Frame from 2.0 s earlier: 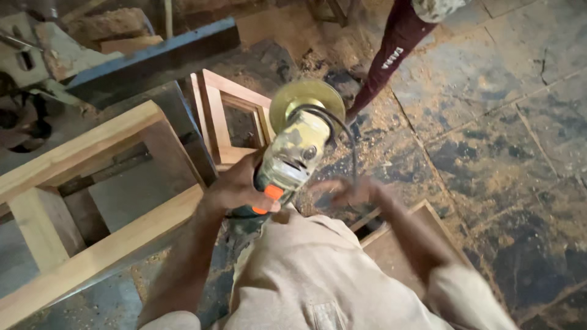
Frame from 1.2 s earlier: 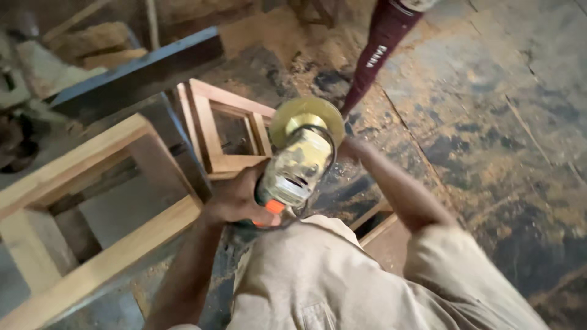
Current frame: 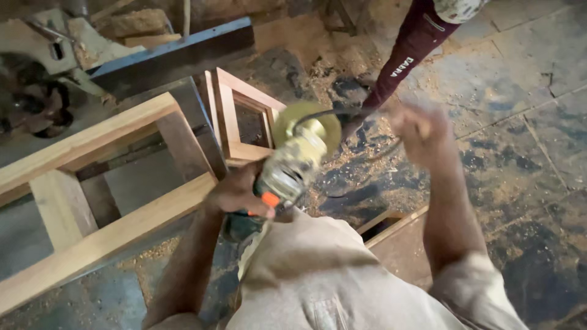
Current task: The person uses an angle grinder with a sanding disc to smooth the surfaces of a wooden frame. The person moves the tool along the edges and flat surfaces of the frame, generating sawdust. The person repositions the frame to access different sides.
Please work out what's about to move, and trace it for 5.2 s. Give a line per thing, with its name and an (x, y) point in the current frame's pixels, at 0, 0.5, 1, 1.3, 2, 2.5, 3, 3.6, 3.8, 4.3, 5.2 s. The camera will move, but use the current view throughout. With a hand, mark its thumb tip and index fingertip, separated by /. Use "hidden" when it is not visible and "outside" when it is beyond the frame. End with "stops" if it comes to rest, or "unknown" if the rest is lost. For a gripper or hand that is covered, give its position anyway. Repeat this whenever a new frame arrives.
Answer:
corded angle grinder with sanding disc: (288, 171) (237, 112) (45, 219) (17, 278) (107, 240) (257, 169) (330, 201) (327, 184) (299, 178) (225, 157) (220, 157)
large wooden frame with central crossbar: (60, 207) (60, 207) (60, 207) (60, 207) (60, 207) (60, 207) (136, 212) (150, 214) (141, 196) stops
left hand: (270, 217)/(287, 167) (260, 167)/(238, 117) (33, 235)/(12, 244) outside (101, 248)/(100, 224) (274, 190)/(260, 169) (241, 235)/(227, 207) (240, 230)/(233, 204) (270, 224)/(242, 191) (233, 171)/(236, 167) (237, 182)/(229, 160)
right hand: (397, 112)/(378, 104) (356, 207)/(351, 199) (428, 195)/(433, 195) (414, 121)/(423, 111) (405, 152)/(418, 129) (272, 220)/(274, 185) (325, 239)/(327, 217) (332, 222)/(328, 199) (308, 219)/(307, 187) (237, 209)/(247, 169) (229, 215)/(242, 183)

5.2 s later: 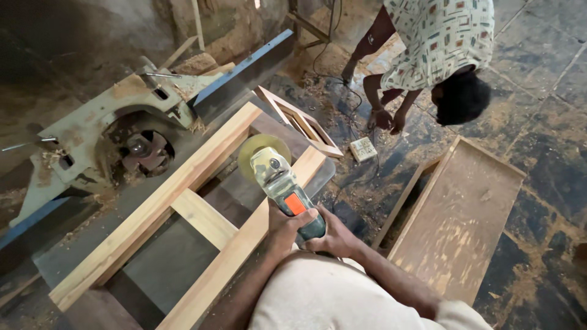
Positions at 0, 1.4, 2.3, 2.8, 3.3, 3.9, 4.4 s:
corded angle grinder with sanding disc: (283, 188) (274, 205) stops
left hand: (314, 212)/(296, 190) (312, 234)/(299, 219) (313, 236)/(294, 215) (316, 238)/(300, 217) stops
right hand: (307, 247)/(304, 210) (312, 270)/(306, 231) (311, 272)/(304, 233) (310, 276)/(306, 233) stops

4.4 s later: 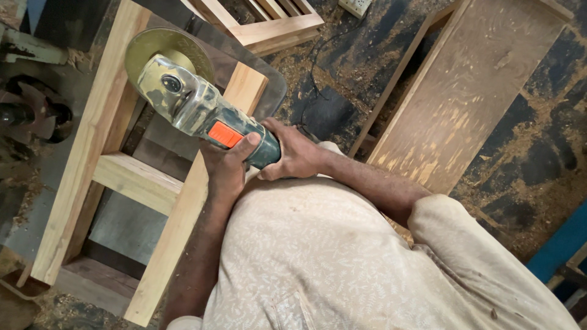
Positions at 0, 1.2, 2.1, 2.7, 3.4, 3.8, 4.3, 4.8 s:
corded angle grinder with sanding disc: (199, 107) (199, 108) (198, 107) (200, 109) (194, 89) (212, 93) (212, 98) (220, 104)
left hand: (255, 135)/(234, 113) (255, 138)/(230, 113) (254, 137)/(233, 113) (256, 138)/(232, 113) (254, 124)/(231, 104) (258, 117)/(239, 103) (257, 118)/(242, 110) (260, 123)/(239, 100)
right hand: (264, 177)/(258, 127) (263, 179)/(257, 131) (262, 178)/(256, 126) (263, 179)/(257, 129) (267, 162)/(262, 110) (271, 151)/(257, 111) (275, 129)/(264, 100) (273, 141)/(259, 107)

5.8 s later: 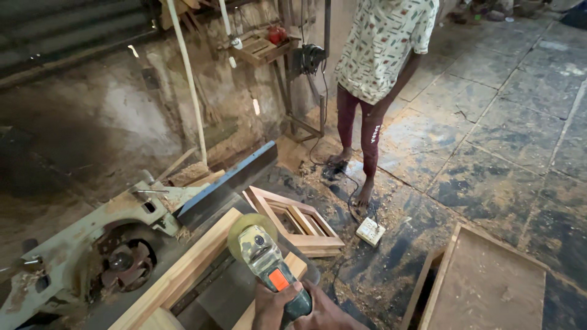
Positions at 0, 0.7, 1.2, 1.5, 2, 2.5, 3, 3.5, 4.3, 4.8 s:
corded angle grinder with sanding disc: (268, 264) (277, 254) (280, 258) (278, 255) (274, 268) (332, 238) (347, 219) (335, 202) (313, 179) (315, 183)
left hand: (298, 285)/(283, 269) (307, 275)/(293, 258) (310, 278)/(297, 266) (307, 276)/(293, 259) (306, 284)/(293, 270) (356, 270)/(333, 234) (365, 234)/(347, 223) (354, 199)/(338, 200) (326, 172)/(317, 175) (326, 175)/(316, 178)
right hand: (296, 315)/(293, 281) (305, 309)/(300, 278) (305, 317)/(301, 280) (306, 314)/(301, 276) (307, 325)/(298, 291) (346, 305)/(342, 288) (353, 275)/(352, 259) (358, 242)/(354, 230) (334, 210)/(330, 206) (337, 215)/(336, 208)

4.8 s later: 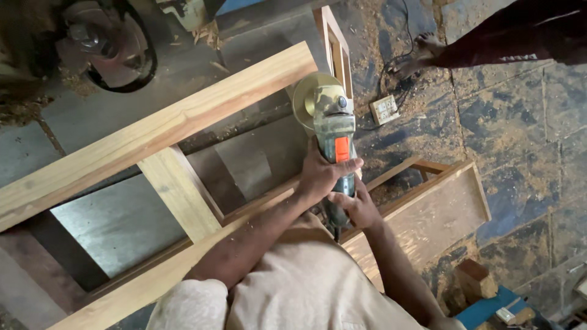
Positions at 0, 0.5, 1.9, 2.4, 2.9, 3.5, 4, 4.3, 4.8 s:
corded angle grinder with sanding disc: (334, 138) (342, 163) (344, 154) (351, 174) (351, 191) (360, 191) (348, 138) (352, 164) (359, 192)
left hand: (359, 161)/(341, 139) (368, 186)/(349, 163) (372, 173)/(356, 151) (379, 193)/(353, 167) (379, 213)/(352, 188) (388, 216)/(359, 185) (373, 159)/(362, 141) (381, 188)/(370, 172) (388, 218)/(371, 189)
right hand: (333, 196)/(334, 172) (344, 219)/(342, 195) (355, 201)/(349, 181) (366, 221)/(360, 199) (365, 238)/(361, 214) (369, 237)/(364, 216) (359, 187)/(354, 173) (365, 212)/(362, 189) (368, 240)/(366, 217)

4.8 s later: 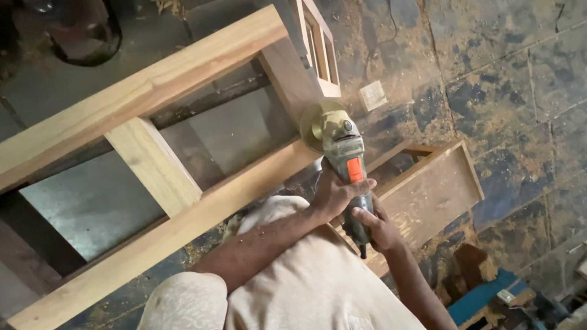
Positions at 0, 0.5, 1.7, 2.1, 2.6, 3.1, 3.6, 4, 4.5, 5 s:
corded angle grinder with sanding disc: (345, 161) (348, 159) (355, 169) (317, 160) (153, 145) (187, 170) (201, 183) (212, 195) (244, 205) (183, 169)
left hand: (374, 182)/(356, 155) (374, 178)/(348, 148) (380, 190)/(358, 161) (341, 200)/(323, 157) (173, 160)/(159, 140) (204, 189)/(184, 164) (219, 202)/(199, 174) (229, 216)/(209, 184) (254, 233)/(235, 197) (201, 188)/(184, 161)
right hand: (356, 211)/(353, 191) (355, 202)/(351, 186) (358, 212)/(354, 200) (324, 220)/(327, 184) (183, 207)/(194, 176) (216, 225)/(229, 185) (223, 237)/(232, 200) (234, 248)/(244, 209) (270, 243)/(275, 214) (212, 216)/(218, 195)

